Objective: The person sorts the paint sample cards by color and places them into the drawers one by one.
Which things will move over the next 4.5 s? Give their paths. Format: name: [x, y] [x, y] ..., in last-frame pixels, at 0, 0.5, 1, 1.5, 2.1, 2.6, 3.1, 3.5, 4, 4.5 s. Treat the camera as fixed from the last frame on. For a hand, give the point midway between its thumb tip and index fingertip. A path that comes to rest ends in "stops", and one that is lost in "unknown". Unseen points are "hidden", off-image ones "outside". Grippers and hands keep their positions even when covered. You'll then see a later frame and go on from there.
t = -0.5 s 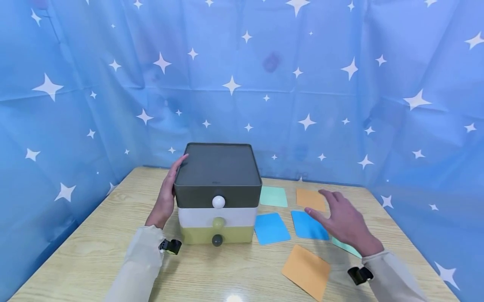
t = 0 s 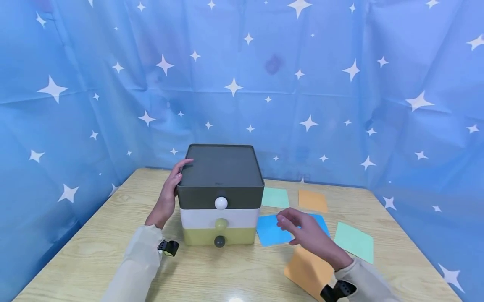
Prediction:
dark gray drawer with white knob: [221, 197] [221, 197] [221, 197] [220, 197] [220, 198] [220, 202] [219, 206] [220, 210] [219, 214] [220, 215]
right hand: [283, 219] [240, 224] [223, 212] [219, 208] [219, 212] [219, 218] [218, 225] [218, 231] [218, 240] [220, 252]

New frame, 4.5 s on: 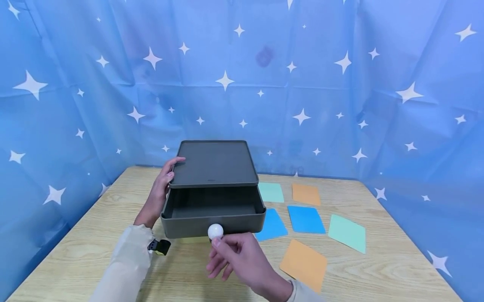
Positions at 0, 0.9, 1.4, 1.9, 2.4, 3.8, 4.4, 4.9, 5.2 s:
orange paint sample card: [303, 265] [303, 265] [299, 266] [299, 259] [298, 247] [296, 216] [296, 208] [293, 204] [293, 203]
right hand: [215, 250] [294, 261] [298, 263] [298, 260] [298, 250] [297, 221] [297, 214] [294, 211] [293, 211]

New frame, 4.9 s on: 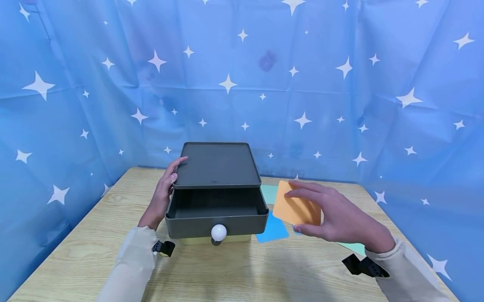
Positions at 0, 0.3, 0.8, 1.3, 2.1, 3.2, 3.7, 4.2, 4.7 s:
orange paint sample card: [297, 205] [297, 204] [292, 202] [284, 201] [267, 204] [239, 211] [238, 211] [234, 203] [234, 203]
right hand: [296, 212] [295, 212] [291, 211] [282, 211] [266, 215] [240, 221] [238, 221] [246, 208] [270, 183]

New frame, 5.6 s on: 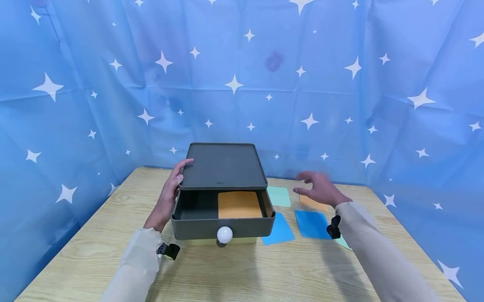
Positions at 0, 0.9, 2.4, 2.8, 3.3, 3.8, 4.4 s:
orange paint sample card: [314, 201] [314, 201] [313, 196] [311, 193] [307, 189] [305, 182] [301, 174]
right hand: [300, 185] [312, 195] [315, 197] [312, 195] [308, 192] [308, 187] [304, 180]

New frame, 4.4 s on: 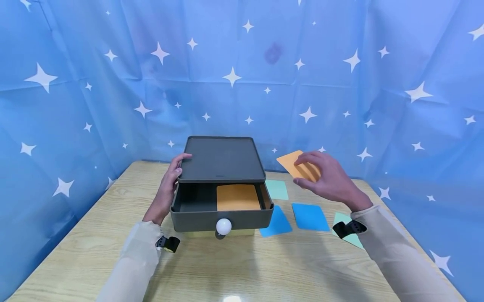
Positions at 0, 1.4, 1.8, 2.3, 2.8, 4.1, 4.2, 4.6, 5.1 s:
orange paint sample card: [299, 168] [273, 181] [258, 191] [242, 204] [242, 204] [239, 197] stops
right hand: [301, 173] [279, 194] [267, 206] [253, 220] [252, 212] [252, 210] [250, 214] [244, 233] [237, 249]

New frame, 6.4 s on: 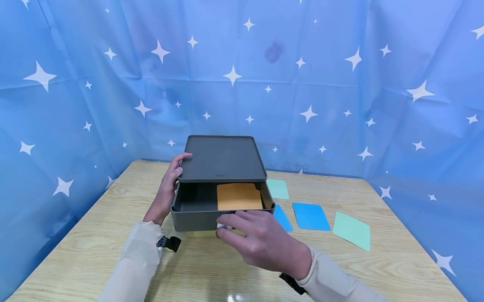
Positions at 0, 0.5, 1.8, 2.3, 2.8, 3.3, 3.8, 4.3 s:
dark gray drawer with white knob: [223, 208] [223, 203] [222, 189] stops
right hand: [229, 232] [228, 224] [227, 199] [226, 199] [226, 201] [220, 220] [224, 219] [225, 219]

